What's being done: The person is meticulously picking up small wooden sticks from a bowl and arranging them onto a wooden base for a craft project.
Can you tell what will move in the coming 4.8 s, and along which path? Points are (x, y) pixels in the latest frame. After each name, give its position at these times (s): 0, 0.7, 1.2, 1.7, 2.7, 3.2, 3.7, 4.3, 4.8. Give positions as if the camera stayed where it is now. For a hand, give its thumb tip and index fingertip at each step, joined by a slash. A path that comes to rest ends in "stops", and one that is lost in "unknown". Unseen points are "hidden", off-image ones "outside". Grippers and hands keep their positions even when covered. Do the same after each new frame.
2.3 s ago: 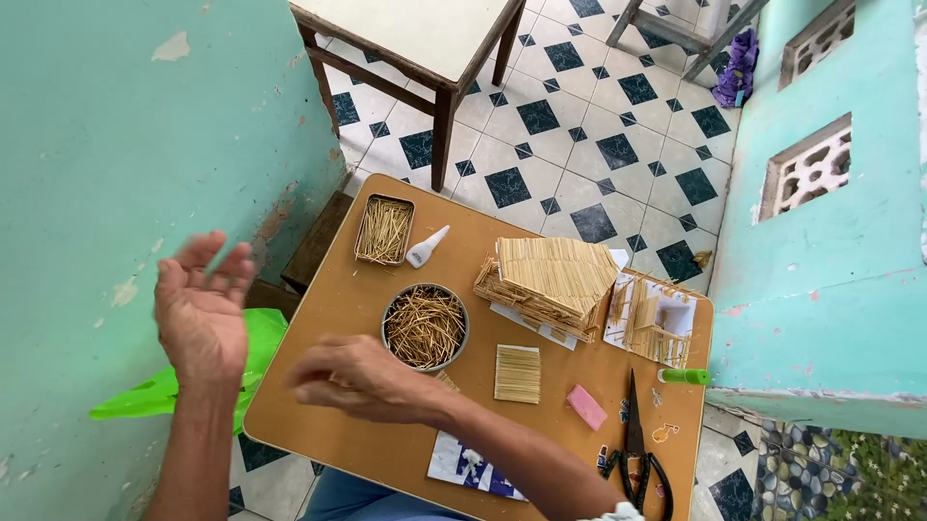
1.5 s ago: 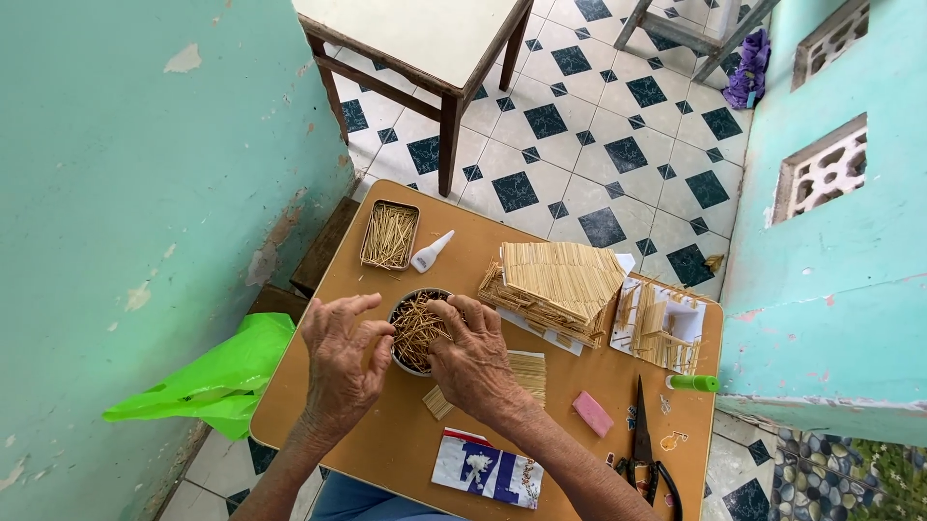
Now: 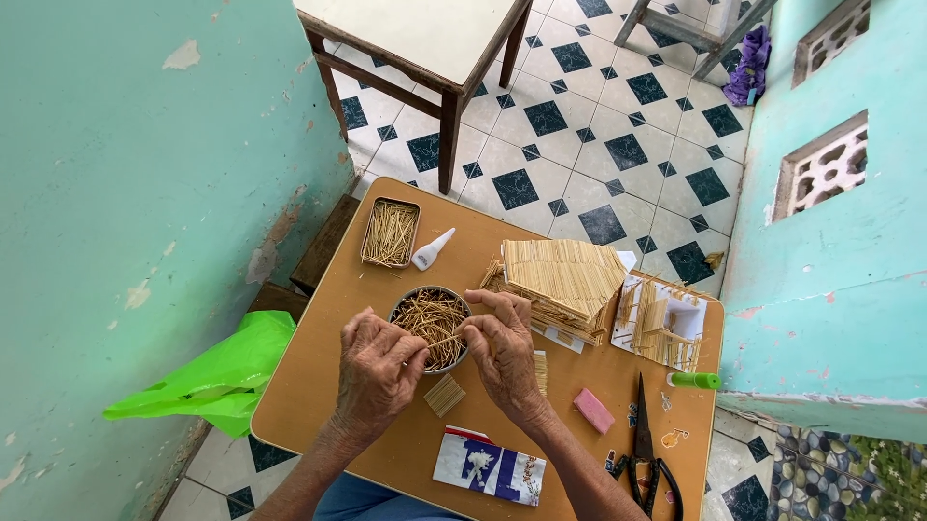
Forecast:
small bunch of thin wooden sticks: (442, 340) (437, 348) (409, 336) (426, 336) (400, 319) (403, 320) (404, 321) (401, 322) (412, 329)
left hand: (428, 350)/(423, 342) (428, 353)/(431, 361) (403, 340)/(404, 335) (427, 356)/(421, 328) (395, 320)/(400, 327) (399, 321)/(403, 327) (399, 323)/(402, 330) (394, 323)/(397, 329) (406, 325)/(407, 332)
right hand: (466, 326)/(461, 330) (447, 334)/(443, 332) (464, 326)/(457, 330) (455, 328)/(452, 329) (467, 314)/(465, 303) (462, 314)/(462, 309) (466, 317)/(466, 315) (466, 318)/(473, 317) (462, 321)/(464, 322)

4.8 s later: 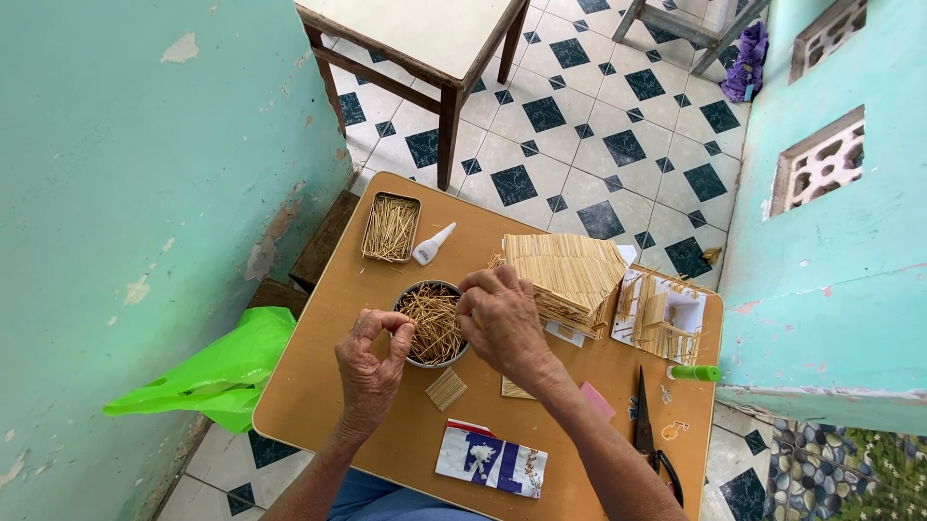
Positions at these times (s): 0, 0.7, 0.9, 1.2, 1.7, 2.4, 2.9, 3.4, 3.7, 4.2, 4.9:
small bunch of thin wooden sticks: (414, 323) (418, 325) (419, 324) (423, 326) (437, 332) (442, 330) (442, 329) (444, 331) (443, 325) (426, 321) (399, 317)
left hand: (409, 319)/(410, 326) (416, 323)/(412, 327) (416, 323)/(412, 327) (421, 324)/(419, 328) (445, 333)/(445, 332) (456, 335)/(441, 335) (448, 338)/(446, 333) (455, 332)/(449, 329) (457, 331)/(455, 328) (428, 321)/(425, 322) (402, 312)/(398, 316)
right hand: (463, 316)/(465, 316) (451, 323)/(462, 320) (447, 327)/(461, 325) (450, 317)/(460, 318) (438, 304)/(445, 313) (431, 318)/(439, 313) (438, 310)/(442, 305) (434, 319)/(441, 310) (432, 314)/(439, 308) (471, 302)/(463, 297) (434, 334)/(435, 340)

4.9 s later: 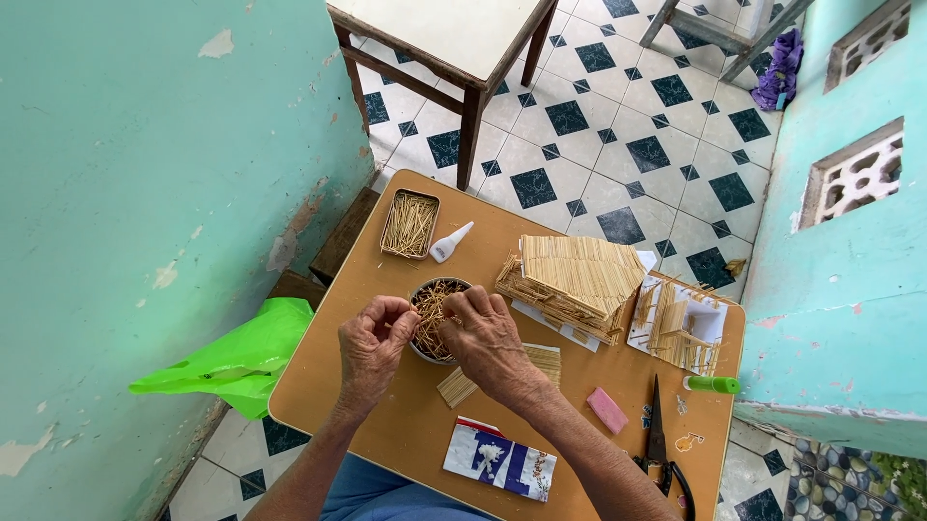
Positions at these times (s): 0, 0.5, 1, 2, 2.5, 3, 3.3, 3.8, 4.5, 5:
small bunch of thin wooden sticks: (414, 311) (430, 316) (447, 330) (437, 300) (443, 302) (455, 311) stops
left hand: (418, 306)/(414, 310) (432, 312)/(429, 317) (460, 333)/(456, 334) (432, 301)/(434, 307) (447, 306)/(446, 312) (464, 317)/(457, 319) (463, 319)/(456, 316) (474, 328)/(458, 309) (468, 319)/(462, 316) (465, 316)/(463, 313)
right hand: (448, 330)/(449, 336) (463, 305)/(470, 309) (456, 307)/(464, 307) (470, 293)/(457, 294) (468, 289)/(454, 278) (452, 295)/(452, 300) (460, 289)/(456, 291) (450, 305)/(449, 299) (458, 303)/(450, 292) (458, 299)/(451, 291)

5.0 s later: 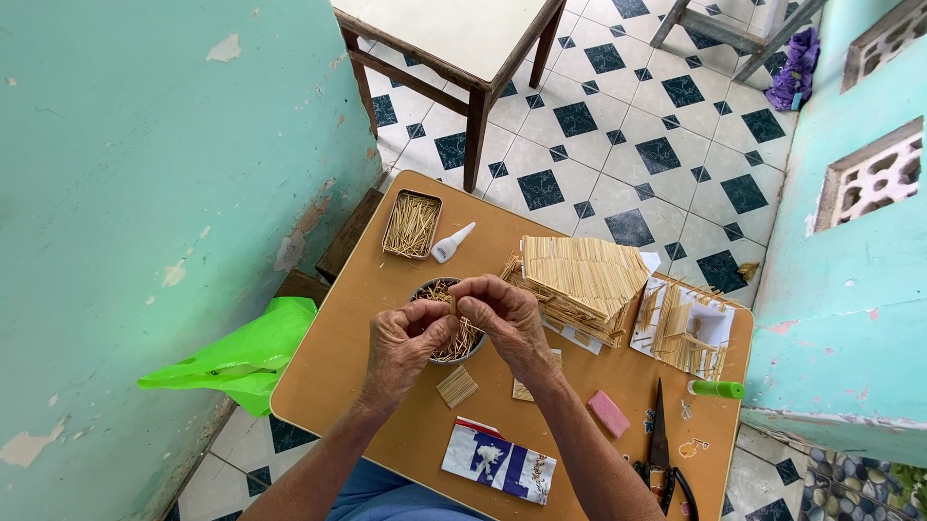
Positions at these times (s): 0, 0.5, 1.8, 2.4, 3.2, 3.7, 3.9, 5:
small bunch of thin wooden sticks: (453, 308) (421, 304) (402, 305) (417, 309) (426, 322) (420, 322) (416, 319) (398, 307)
left hand: (463, 316)/(461, 314) (426, 308)/(422, 305) (411, 306)/(408, 308) (421, 310)/(418, 311) (433, 322)/(430, 321) (423, 323)/(424, 323) (420, 319)/(421, 319) (403, 309)/(405, 307)
right hand: (456, 299)/(450, 291) (452, 336)/(452, 336) (449, 328)/(453, 328) (462, 313)/(466, 321) (465, 310)/(468, 317) (461, 303)/(466, 311) (449, 329)/(455, 326) (459, 327)/(464, 327)

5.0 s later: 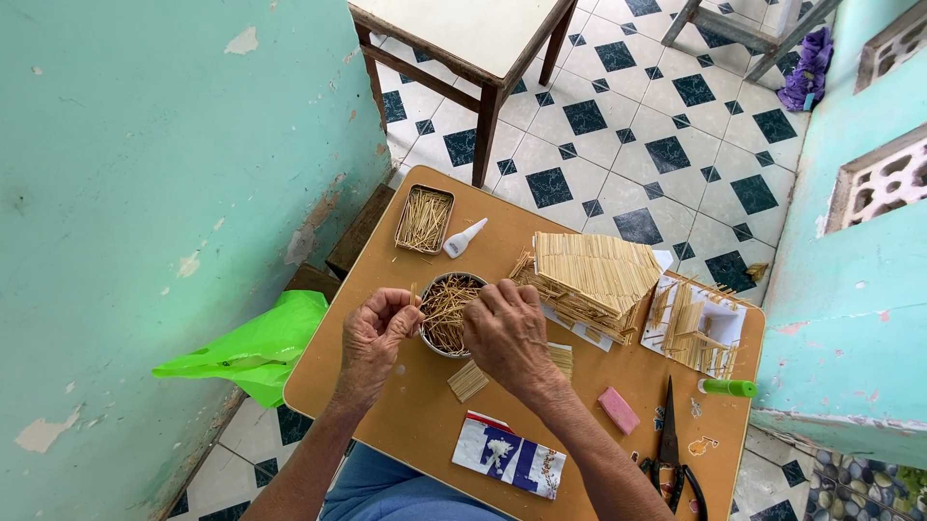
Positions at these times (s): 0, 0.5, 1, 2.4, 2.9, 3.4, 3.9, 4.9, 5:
small bunch of thin wooden sticks: (413, 300) (435, 288) (454, 302) (496, 314) (541, 360) (508, 366) (579, 390) (623, 363) (621, 365)
left hand: (418, 301)/(420, 300) (440, 294)/(439, 290) (460, 299)/(460, 297) (504, 324)/(502, 324) (541, 369)/(548, 353) (503, 363)/(509, 358) (582, 404)/(584, 395) (606, 380)/(613, 383) (607, 383)/(612, 386)
right hand: (472, 320)/(477, 321) (485, 318)/(492, 318) (479, 299)/(484, 301) (492, 322)/(494, 309) (533, 370)/(539, 361) (507, 371)/(512, 371) (583, 398)/(587, 388) (647, 389)/(652, 375) (625, 409)/(647, 387)

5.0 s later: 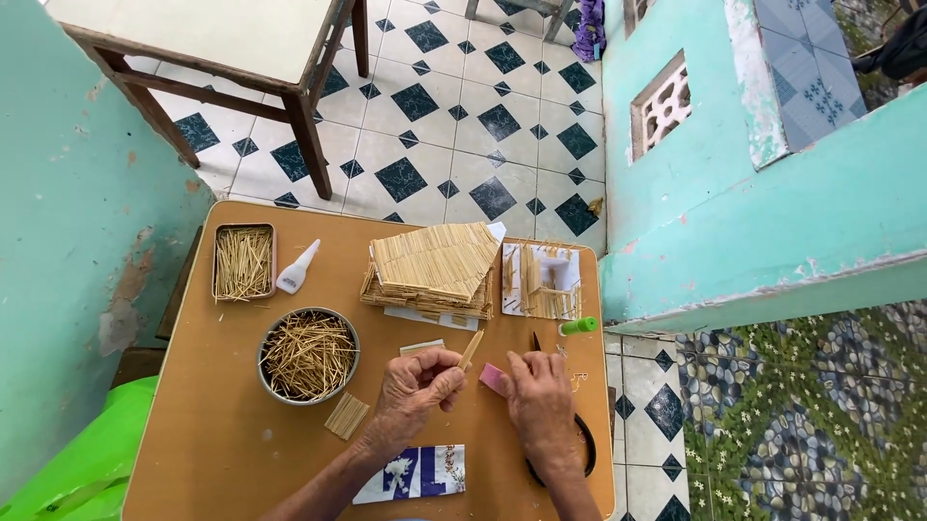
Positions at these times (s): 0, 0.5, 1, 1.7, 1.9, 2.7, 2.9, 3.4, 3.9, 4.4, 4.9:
pink sanding block: (494, 379) (526, 357) (536, 334) (525, 337) (587, 313) (521, 387) (510, 396) (507, 368) (529, 378) (551, 350) (504, 368)
small bunch of thin wooden sticks: (471, 349) (468, 350) (498, 340) (505, 338) (525, 354) (529, 409) (528, 412) (506, 378) (499, 367) (517, 375) (491, 373)
left hand: (463, 371)/(469, 372) (464, 371)/(469, 374) (484, 362)/(489, 363) (504, 343)/(508, 344) (511, 366)/(514, 365) (511, 427)/(510, 424) (505, 434)/(504, 432) (503, 391)/(505, 388) (489, 383)/(493, 394) (500, 391)/(507, 398) (497, 372)/(510, 381)
right hand: (501, 378)/(513, 351) (530, 370)/(542, 352) (541, 344)/(533, 332) (519, 339)/(518, 337) (590, 318)/(600, 312) (534, 406)/(517, 402) (525, 420)/(514, 413) (509, 381)/(499, 380) (525, 391)/(556, 363) (551, 350)/(562, 344) (497, 373)/(508, 360)

